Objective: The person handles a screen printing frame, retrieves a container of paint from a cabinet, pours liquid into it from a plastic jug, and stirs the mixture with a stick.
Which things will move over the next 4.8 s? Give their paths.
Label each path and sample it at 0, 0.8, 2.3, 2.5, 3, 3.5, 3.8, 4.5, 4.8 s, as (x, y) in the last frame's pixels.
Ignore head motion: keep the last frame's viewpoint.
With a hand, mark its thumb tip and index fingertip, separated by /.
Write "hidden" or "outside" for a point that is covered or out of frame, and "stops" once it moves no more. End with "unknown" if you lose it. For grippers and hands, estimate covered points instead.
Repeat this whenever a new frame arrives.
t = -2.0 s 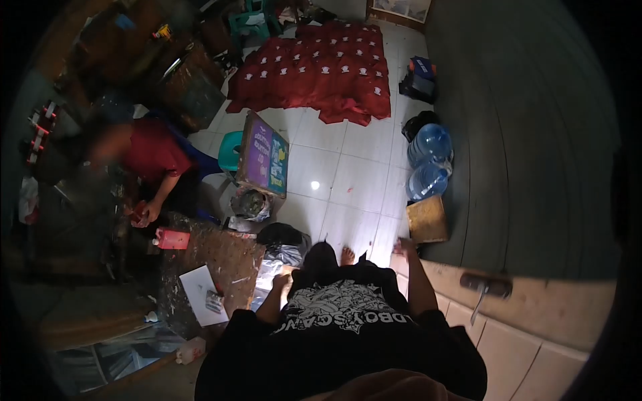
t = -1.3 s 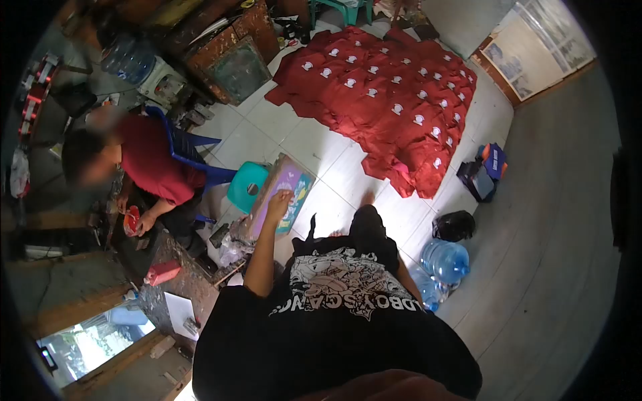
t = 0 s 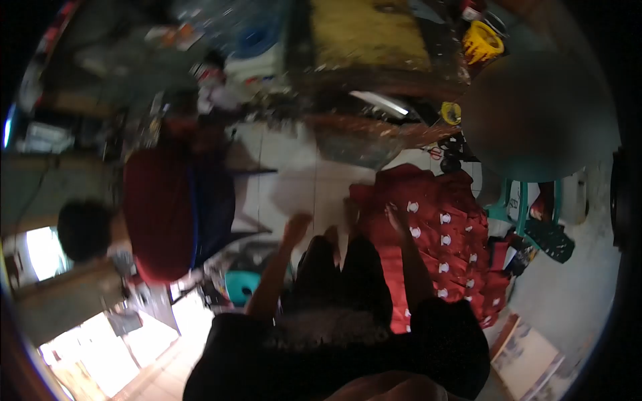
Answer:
wooden screen printing frame: (356, 143) (339, 173) (335, 211) (335, 215) (356, 202) (357, 196) (358, 195) (343, 202) (347, 199)
paint-splattered wooden cabinet door: (346, 121) (346, 121) (334, 141) (327, 151) (320, 154) (332, 147) stops
wooden cabinet door with blue glove: (421, 134) (421, 134) (421, 134) (421, 134) (421, 134) (421, 134) (394, 135) (430, 163) (423, 165)
left hand: (309, 219)/(311, 217) (321, 255)/(304, 250) (354, 142)/(352, 134) (341, 159)/(342, 149) (341, 178)/(337, 160) (301, 185)/(284, 182) (309, 215)/(299, 217) stops
right hand: (385, 207)/(387, 199) (360, 179)/(362, 167) (347, 236)/(345, 229) (348, 237)/(347, 228) (357, 229)/(351, 218) (365, 202)/(370, 200) (379, 126)/(405, 128) (409, 180)/(412, 184) (376, 206)/(384, 201)

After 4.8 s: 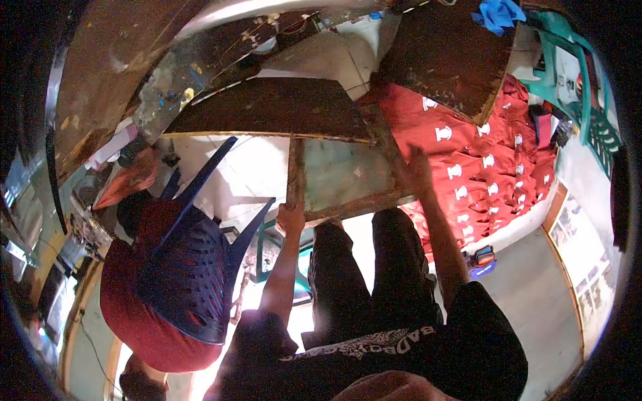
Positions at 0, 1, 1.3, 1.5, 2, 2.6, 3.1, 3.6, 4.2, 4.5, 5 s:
left hand: (301, 200)/(289, 206) (307, 210)/(303, 202) (304, 210)/(299, 206) (298, 203)/(297, 199) (295, 199)/(290, 201) (288, 182)/(284, 186) (285, 188)/(282, 190) (295, 198)/(294, 204) (280, 183)/(281, 185) (279, 177)/(279, 180) (285, 182)/(283, 184)
right hand: (396, 157)/(405, 142) (395, 174)/(399, 159) (388, 174)/(394, 170) (392, 165)/(398, 161) (394, 166)/(401, 168) (392, 157)/(398, 159) (386, 161)/(395, 156) (396, 179)/(408, 172) (395, 140)/(409, 140) (390, 135)/(410, 140) (393, 145)/(412, 145)

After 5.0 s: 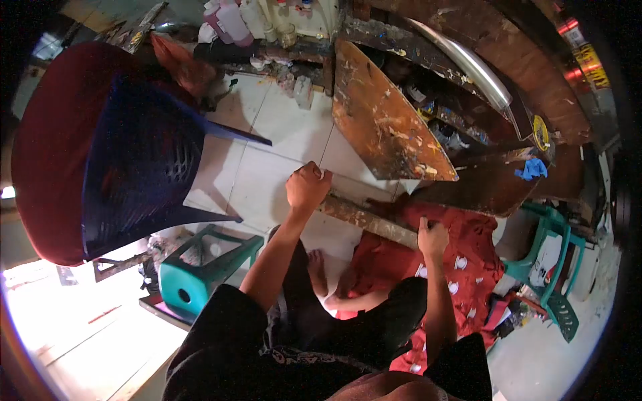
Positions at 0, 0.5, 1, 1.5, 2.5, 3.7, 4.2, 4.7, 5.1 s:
wooden screen printing frame: (369, 217) (364, 221) (371, 239) (357, 261) (350, 258) (349, 251) (349, 253) stops
paint-splattered wooden cabinet door: (383, 120) (383, 120) (383, 120) (383, 120) (383, 120) (383, 120) (383, 120) (383, 120) (358, 141)
left hand: (326, 174)/(318, 177) (345, 185)/(331, 180) (352, 258)/(333, 228) (332, 272)/(315, 240) (348, 262)/(325, 234) (353, 253)/(329, 231) (348, 249)/(328, 231) (348, 257)/(328, 236) (346, 257)/(330, 235)
right hand: (424, 215)/(430, 230) (420, 213)/(428, 226) (420, 226)/(429, 239) (394, 271)/(405, 272) (377, 262)/(393, 268) (381, 251)/(394, 257) (379, 255)/(393, 260) (399, 239)/(418, 223) (386, 191)/(406, 179)

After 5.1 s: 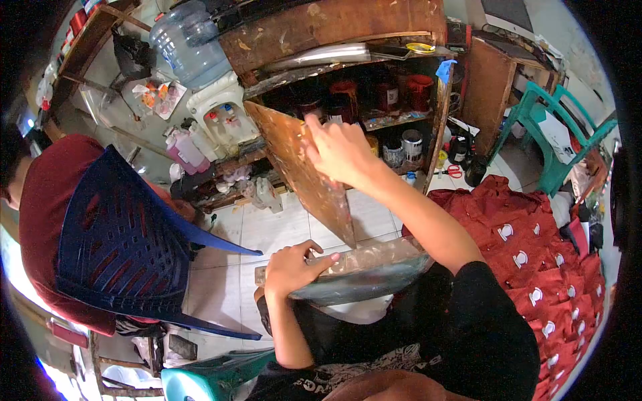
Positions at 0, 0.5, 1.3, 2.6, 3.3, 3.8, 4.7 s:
wooden screen printing frame: (356, 271) (349, 271) (348, 267) (354, 270) (355, 268) (350, 281) (357, 287)
paint-splattered wooden cabinet door: (304, 170) (267, 162) (249, 185) (252, 184) (251, 182) (240, 181) (265, 155)
left hand: (338, 257)/(316, 254) (295, 234)/(259, 211) (246, 229)/(214, 228) (247, 233)/(219, 227) (257, 226)/(216, 229) (249, 238)/(213, 246) (274, 224)/(232, 228)
right hand: (308, 145)/(316, 124) (269, 213)/(258, 173) (292, 276)/(294, 261) (293, 275)/(312, 259) (298, 277)/(313, 260) (295, 289)/(308, 276) (305, 286)/(311, 273)

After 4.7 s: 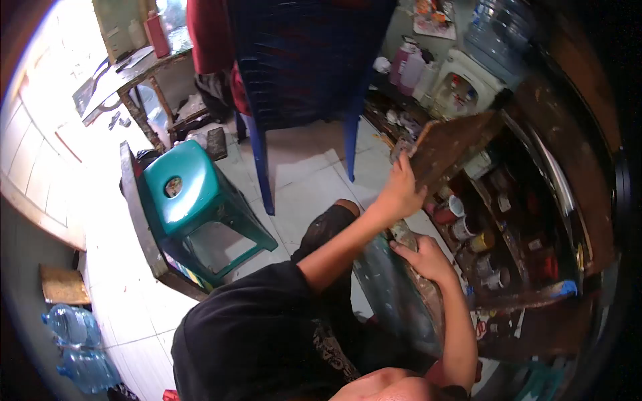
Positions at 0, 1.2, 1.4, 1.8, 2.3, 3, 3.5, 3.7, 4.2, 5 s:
wooden screen printing frame: (399, 286) (415, 241) (403, 233) (405, 235) (402, 232) (441, 210) (443, 201) stops
paint-splattered wooden cabinet door: (451, 148) (407, 134) (407, 130) (411, 136) (426, 141) (426, 141) (408, 142) stops
orange paint container: (511, 182) (511, 182) (511, 182) (511, 182) (511, 182) (511, 182) (507, 194) (505, 198) (514, 202) (513, 203)
left hand: (423, 186)/(400, 148) (410, 159)/(387, 125) (405, 164)/(386, 132) (406, 173)/(397, 156) (419, 192)/(414, 174) (436, 226)/(434, 177) (433, 233)/(427, 180) (430, 233)/(427, 179) (430, 233)/(420, 180) (428, 236)/(423, 185)
right hand: (395, 242)/(398, 240) (445, 174)/(441, 192) (449, 171)/(440, 190) (450, 169)/(441, 189) (447, 167)/(437, 182) (486, 180)/(476, 189) (513, 163)/(525, 161) (512, 171)/(520, 169) (518, 183)/(525, 181) (517, 187)/(523, 184)

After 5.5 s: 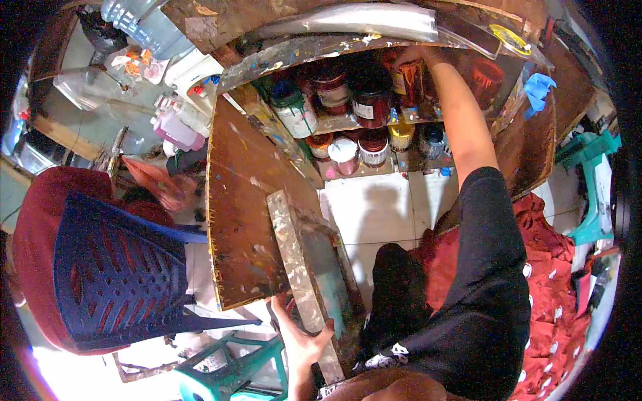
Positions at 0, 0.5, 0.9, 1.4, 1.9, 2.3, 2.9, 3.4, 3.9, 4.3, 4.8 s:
wooden screen printing frame: (313, 276) (312, 276) (315, 274) (311, 277) (315, 283) (308, 303) (304, 337) (310, 334) (316, 338) (318, 340) (338, 363)
paint-splattered wooden cabinet door: (251, 200) (246, 200) (248, 205) (242, 208) (248, 197) (261, 191) (276, 176) (286, 165) (280, 159) (289, 162) (296, 141)
orange paint container: (408, 81) (404, 80) (406, 80) (407, 87) (413, 88) (431, 105) (391, 289) (390, 351) (383, 357) (377, 362) (377, 362)
left hand: (329, 324)/(277, 293) (328, 326)/(273, 291) (332, 328)/(281, 291) (325, 328)/(273, 294) (327, 326)/(273, 294) (329, 331)/(271, 302) (323, 338)/(255, 315) (333, 342)/(264, 319) (339, 344)/(270, 321) (345, 345)/(277, 319) (318, 307)/(266, 291)
right hand: (390, 65)/(393, 50) (390, 66)/(392, 51) (390, 67)/(392, 53) (390, 68)/(393, 54) (399, 78)/(404, 66) (417, 110)/(423, 102) (382, 290)/(403, 248) (387, 355)/(391, 326) (394, 351)/(390, 331) (383, 348)/(383, 330) (354, 386)/(361, 362)

